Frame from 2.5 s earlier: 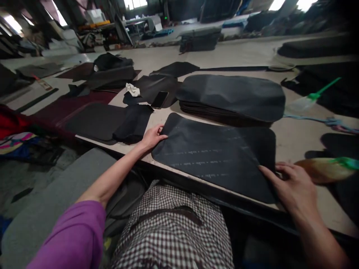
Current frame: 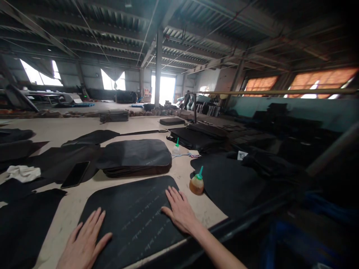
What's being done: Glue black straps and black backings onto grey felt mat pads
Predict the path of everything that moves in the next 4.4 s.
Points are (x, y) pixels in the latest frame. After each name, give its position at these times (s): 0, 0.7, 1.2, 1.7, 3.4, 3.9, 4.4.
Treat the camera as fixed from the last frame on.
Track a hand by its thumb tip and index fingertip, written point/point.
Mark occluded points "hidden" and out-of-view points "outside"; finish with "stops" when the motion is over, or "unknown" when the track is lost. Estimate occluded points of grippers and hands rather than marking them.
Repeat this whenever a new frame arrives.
mat pad with printed black backing: (134, 219) (136, 218) (133, 220) (133, 219) (141, 152) (135, 150) (142, 152)
right hand: (162, 206)/(165, 190) (165, 184)/(166, 175) (165, 181)/(167, 174) (172, 187)/(174, 187) unknown

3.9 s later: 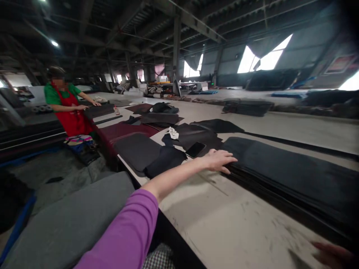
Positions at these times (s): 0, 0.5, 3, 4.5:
mat pad with printed black backing: (292, 170) (312, 185) stops
plain black backing sheet: (136, 149) (136, 149) (139, 151) (241, 253)
left hand: (228, 172)/(236, 161) (159, 161)/(160, 155) (142, 138)/(141, 138) (188, 196)/(189, 189)

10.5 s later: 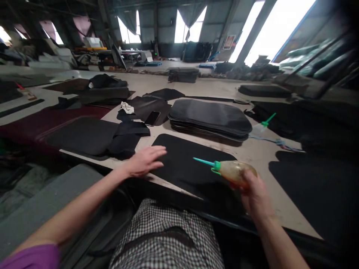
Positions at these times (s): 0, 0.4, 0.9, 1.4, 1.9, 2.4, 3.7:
amber glue bottle with green nozzle: (234, 172) (239, 168) (192, 157) (158, 157) (167, 138) (195, 135) (297, 218)
left hand: (161, 162)/(165, 152) (191, 185)/(194, 167) (190, 183)/(192, 166) (185, 179)/(186, 164) (188, 179)/(187, 165) (188, 179)/(189, 164) (187, 179)/(191, 166)
right hand: (242, 169)/(236, 163) (246, 165)/(241, 160) (192, 160)/(197, 148) (157, 162)/(158, 149) (161, 140)/(168, 132) (190, 137)/(197, 130) (298, 215)/(295, 206)

